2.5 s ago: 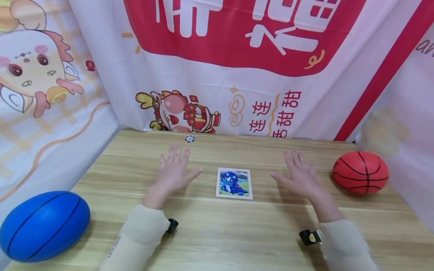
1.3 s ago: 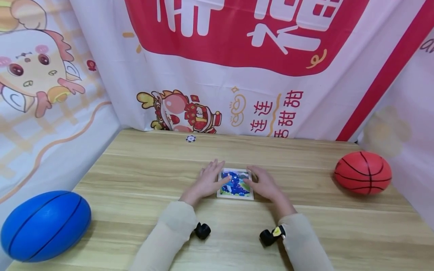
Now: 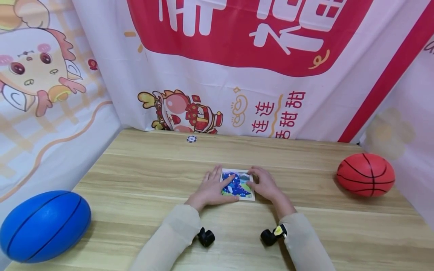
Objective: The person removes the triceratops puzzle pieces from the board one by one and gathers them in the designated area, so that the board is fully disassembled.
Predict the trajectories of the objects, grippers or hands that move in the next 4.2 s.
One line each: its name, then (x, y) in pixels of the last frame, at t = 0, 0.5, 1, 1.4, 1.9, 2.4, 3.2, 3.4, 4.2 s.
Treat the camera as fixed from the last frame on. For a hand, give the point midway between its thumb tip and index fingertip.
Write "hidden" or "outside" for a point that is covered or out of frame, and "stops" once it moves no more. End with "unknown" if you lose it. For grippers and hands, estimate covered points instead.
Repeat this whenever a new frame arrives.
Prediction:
grey-blue sky corner puzzle piece: (245, 176) (245, 176) (246, 175) (245, 174) (251, 171) (275, 165) (305, 170) (306, 172) (307, 175)
right hand: (244, 177) (244, 176) (245, 175) (243, 172) (250, 170) (274, 165) (304, 169) (306, 170) (306, 174)

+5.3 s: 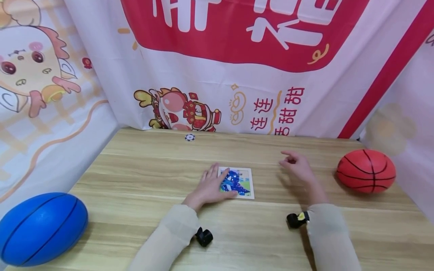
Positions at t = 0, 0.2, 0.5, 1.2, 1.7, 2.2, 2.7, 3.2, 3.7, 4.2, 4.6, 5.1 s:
blue and white edge puzzle piece: (235, 175) (235, 175) (235, 175) (235, 175) (235, 175) (235, 175) (235, 175) (235, 175) (234, 174) (234, 173) (234, 173) (244, 164)
right hand: (277, 157) (266, 157) (250, 160) (237, 174) (237, 174) (236, 175) (235, 175) (235, 174) (234, 171) (234, 172) (234, 171) (245, 164)

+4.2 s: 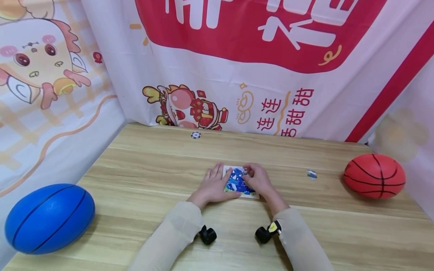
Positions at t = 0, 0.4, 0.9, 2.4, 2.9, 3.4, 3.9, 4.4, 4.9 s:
blue and white edge puzzle piece: (240, 172) (240, 172) (251, 164) (295, 169) stops
right hand: (240, 171) (240, 171) (251, 164) (295, 169) (295, 170) (295, 170) (294, 162) (261, 160) (235, 172)

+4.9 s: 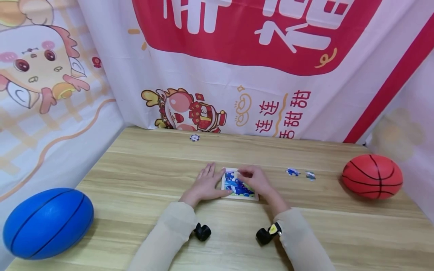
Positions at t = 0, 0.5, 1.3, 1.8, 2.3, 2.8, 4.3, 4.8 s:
blue and lilac corner puzzle piece: (230, 175) (230, 175) (230, 175) (229, 175) (230, 175) (230, 174) (264, 161) (279, 162)
right hand: (234, 174) (230, 177) (229, 177) (229, 177) (229, 177) (229, 175) (263, 159) (278, 162)

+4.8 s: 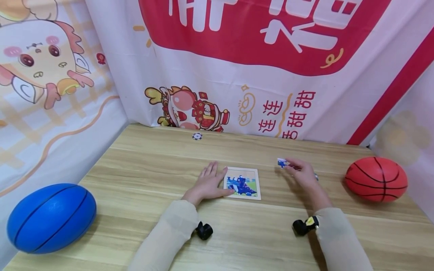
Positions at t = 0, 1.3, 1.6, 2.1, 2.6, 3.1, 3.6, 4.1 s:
right hand: (281, 163) (279, 169) (278, 167) (271, 161) (253, 176) (249, 183) stops

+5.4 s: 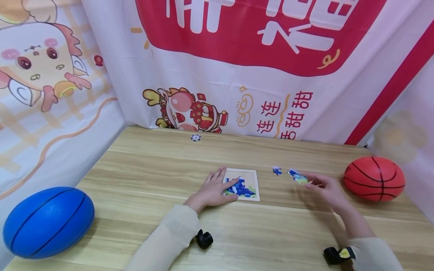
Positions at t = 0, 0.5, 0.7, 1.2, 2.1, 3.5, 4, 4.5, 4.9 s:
green and light blue puzzle piece: (300, 179) (316, 186) stops
right hand: (299, 178) (315, 186) (316, 187) (315, 188) (312, 179) (240, 182) stops

